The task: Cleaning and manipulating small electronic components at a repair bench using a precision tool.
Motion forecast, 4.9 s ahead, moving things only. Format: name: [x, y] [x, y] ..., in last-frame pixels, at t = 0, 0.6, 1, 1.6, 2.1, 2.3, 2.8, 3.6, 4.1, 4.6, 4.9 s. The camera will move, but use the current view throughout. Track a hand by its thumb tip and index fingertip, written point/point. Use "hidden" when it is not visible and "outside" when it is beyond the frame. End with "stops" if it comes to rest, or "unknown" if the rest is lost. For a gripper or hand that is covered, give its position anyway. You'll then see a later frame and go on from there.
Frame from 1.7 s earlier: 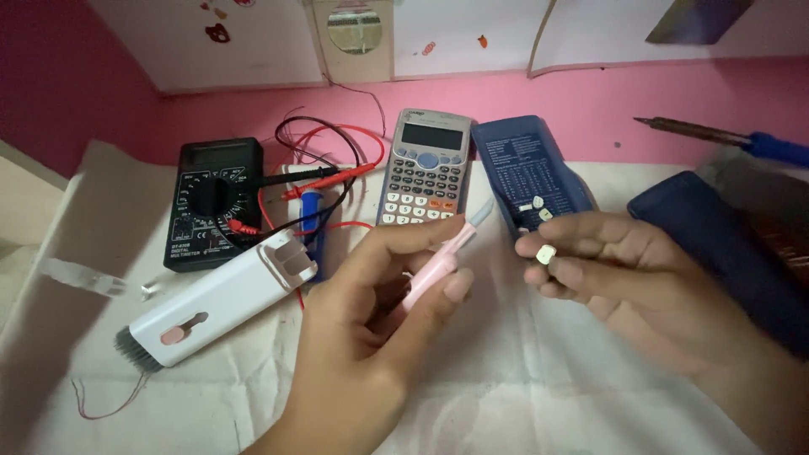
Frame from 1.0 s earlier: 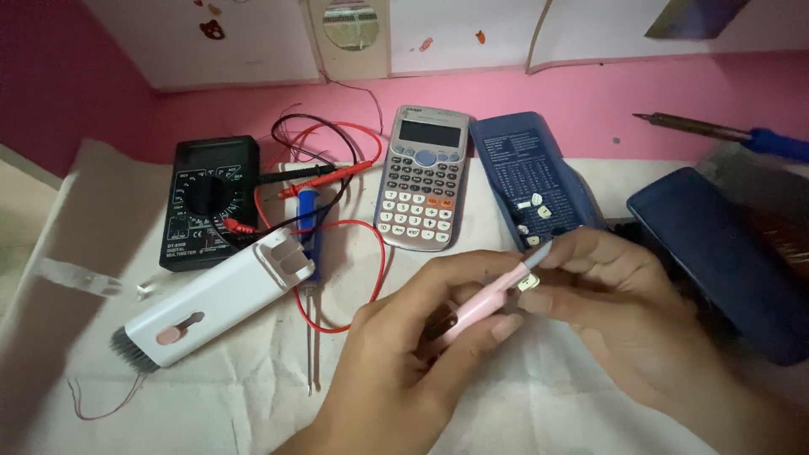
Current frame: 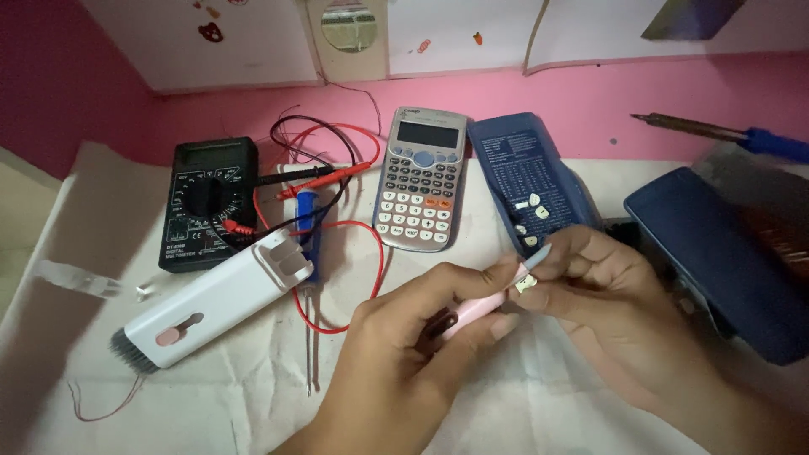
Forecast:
left hand: [510, 325]/[516, 289] [521, 334]/[512, 311] [516, 331]/[517, 301] [518, 327]/[518, 301] [519, 330]/[513, 310] [516, 332]/[513, 307] [520, 334]/[521, 297] [515, 329]/[518, 300] [503, 317]/[502, 267] [512, 325]/[509, 287] [518, 325]/[515, 287]
right hand: [527, 298]/[548, 271] [533, 298]/[547, 259] [535, 295]/[547, 264] [543, 290]/[542, 253] [530, 297]/[537, 259] [531, 298]/[538, 258] [525, 304]/[536, 267] [532, 294]/[543, 260] [538, 287]/[539, 262] [523, 295]/[519, 272] [522, 300]/[506, 263]

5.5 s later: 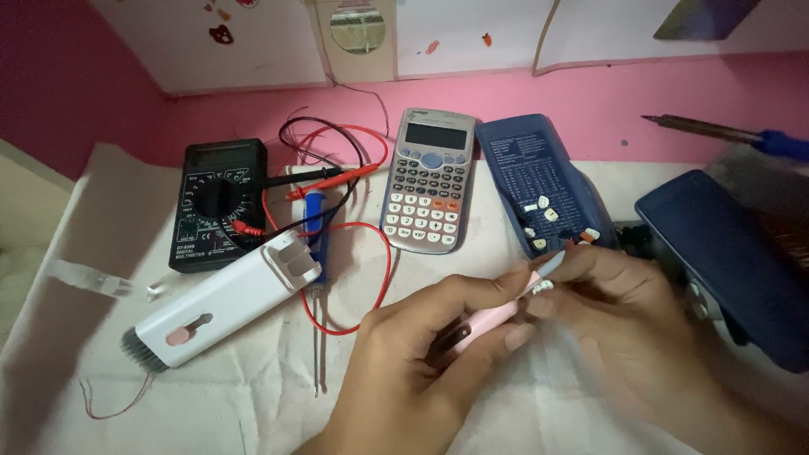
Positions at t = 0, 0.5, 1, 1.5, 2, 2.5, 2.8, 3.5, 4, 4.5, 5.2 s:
pink cleaning pen with grey tip: [496, 315] [498, 315] [501, 322] [497, 323] [491, 325] [493, 322] [492, 325] [466, 300] [479, 306] [491, 311] [486, 307]
small white calculator key: [541, 287] [534, 299] [536, 301] hidden hidden hidden hidden [540, 284] [533, 280] [528, 292] [525, 284]
left hand: [526, 340]/[526, 297] [527, 338]/[527, 296] [525, 342]/[535, 299] [518, 342]/[534, 311] [513, 342]/[520, 309] [519, 342]/[522, 331] [520, 345]/[522, 328] [485, 310]/[506, 268] [498, 323]/[511, 270] [516, 332]/[528, 279] [512, 331]/[521, 266]
right hand: [533, 303]/[530, 282] [529, 314]/[530, 292] [525, 317]/[520, 294] [524, 311]/[525, 304] [530, 302]/[520, 295] [533, 305]/[525, 287] [525, 312]/[521, 294] [535, 308]/[531, 280] [538, 302]/[536, 274] [531, 305]/[532, 285] [530, 301]/[536, 272]

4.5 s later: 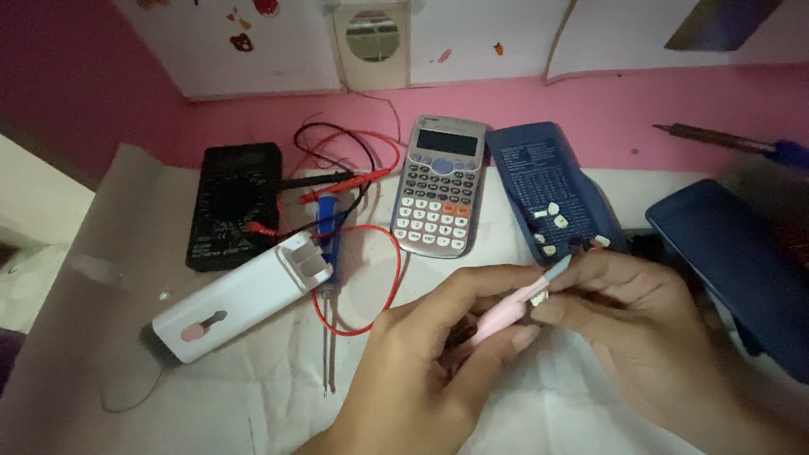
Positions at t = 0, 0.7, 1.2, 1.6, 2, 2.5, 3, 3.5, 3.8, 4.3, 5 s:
pink cleaning pen with grey tip: [504, 313] [499, 310] [504, 314] [487, 295] [446, 277] [413, 236] [413, 241] [416, 243] [415, 245] [419, 247] [422, 247]
small white calculator key: [538, 298] [535, 290] [536, 292] [542, 277] [590, 236] [668, 170] [599, 207] [561, 229] stops
left hand: [529, 335]/[541, 282] [525, 333]/[534, 270] [533, 335]/[537, 277] [516, 314]/[525, 263] [472, 278]/[483, 256] [422, 247]/[436, 225] [427, 248]/[437, 231] [430, 253]/[439, 232] [430, 255]/[439, 232] [431, 258]/[439, 237] [439, 253]/[444, 237]
right hand: [542, 311]/[543, 291] [541, 307]/[547, 278] [539, 308]/[550, 276] [543, 298]/[551, 259] [611, 230]/[598, 220] [660, 185]/[657, 172] [600, 216]/[596, 204] [644, 193]/[637, 192] [666, 230]/[655, 220] [647, 274]/[634, 271] [659, 259]/[682, 265]

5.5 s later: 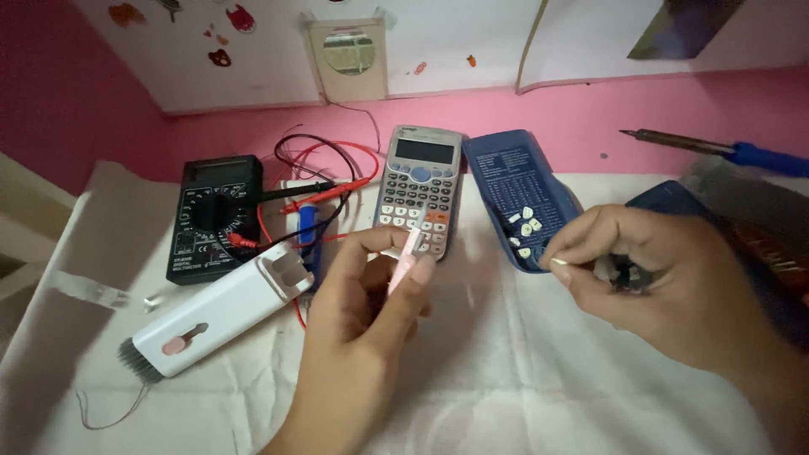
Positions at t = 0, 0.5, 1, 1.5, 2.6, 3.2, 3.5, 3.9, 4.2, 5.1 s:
pink cleaning pen with grey tip: [404, 265] [416, 274] [430, 257] [440, 265] [451, 282] [438, 266] [441, 274] [446, 295] [473, 306] [479, 317]
small white calculator key: [559, 262] [523, 276] [496, 294] [504, 289] [515, 283] [513, 273] [519, 270] [514, 275] [508, 290] [512, 296]
left hand: [423, 268]/[417, 251] [438, 276]/[433, 272] [419, 266]/[440, 290] [437, 273]/[450, 301] [446, 293]/[473, 293] [431, 281]/[453, 285] [437, 287]/[456, 292] [468, 303]/[466, 285] [496, 328]/[487, 283] [503, 336]/[485, 327]
right hand: [558, 274]/[575, 278] [529, 289]/[545, 297] [502, 308]/[514, 308] [507, 303]/[522, 305] [519, 298]/[523, 299] [529, 277]/[502, 263] [529, 288]/[506, 259] [523, 293]/[507, 265] [511, 307]/[504, 283] [514, 315]/[519, 294]

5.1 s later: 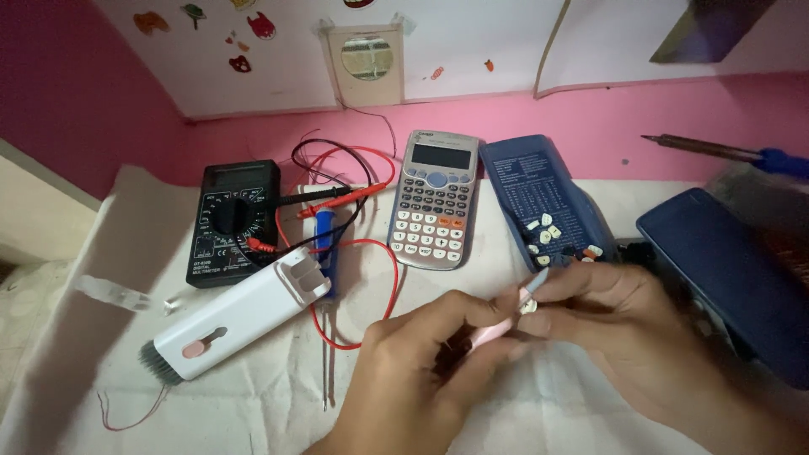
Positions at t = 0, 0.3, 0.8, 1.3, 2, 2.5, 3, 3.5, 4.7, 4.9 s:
left hand: [521, 348]/[503, 339] [521, 348]/[501, 337] [526, 356]/[509, 333] [526, 356]/[505, 344] [528, 357]/[510, 338] [533, 360]/[521, 332] [529, 355]/[516, 330] [526, 352]/[518, 330] [519, 346]/[516, 324] [520, 347]/[516, 330]
right hand: [531, 325]/[536, 303] [532, 324]/[538, 302] [531, 324]/[529, 299] [535, 318]/[530, 290] [530, 318]/[520, 300] [537, 308]/[525, 295] [537, 315]/[527, 291] [539, 312]/[531, 290] [535, 314]/[526, 301] [534, 312]/[524, 298]

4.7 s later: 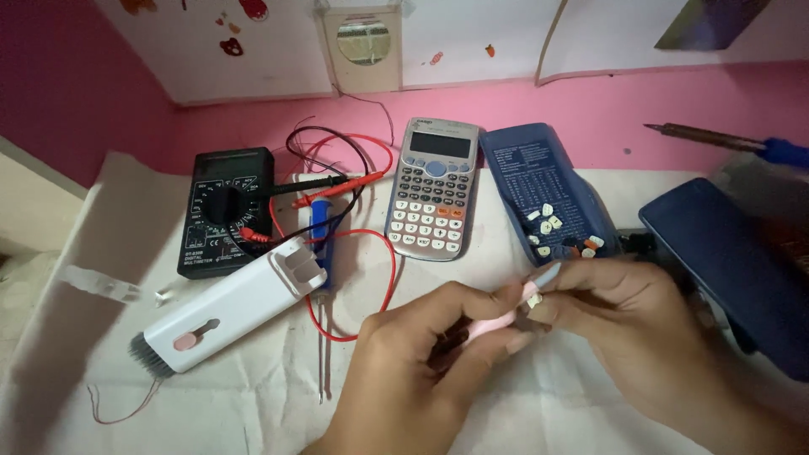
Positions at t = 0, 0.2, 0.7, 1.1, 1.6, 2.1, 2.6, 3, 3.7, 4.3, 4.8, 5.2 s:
pink cleaning pen with grey tip: [497, 322] [497, 321] [495, 320] [500, 325] [503, 330] [502, 327] [499, 325] [498, 325] [493, 318] [484, 307] [492, 316] [492, 318]
small white calculator key: [535, 300] [535, 297] [536, 299] [538, 298] [538, 300] [538, 302] [537, 303] [534, 306] [530, 298] [520, 284] [525, 292] [528, 291]
left hand: [520, 338]/[517, 315] [521, 339]/[517, 321] [519, 336]/[517, 318] [528, 344]/[518, 323] [532, 350]/[517, 329] [531, 348]/[517, 324] [525, 345]/[526, 313] [525, 345]/[526, 311] [517, 334]/[515, 304] [511, 323]/[506, 293] [517, 332]/[514, 297] [520, 336]/[514, 306]
right hand: [535, 306]/[525, 293] [534, 303]/[524, 289] [535, 305]/[529, 291] [540, 305]/[533, 286] [536, 311]/[528, 282] [534, 312]/[537, 273] [534, 311]/[542, 267] [532, 315]/[536, 261] [530, 311]/[534, 260] [532, 297]/[519, 278] [531, 307]/[545, 282] [534, 304]/[547, 274]

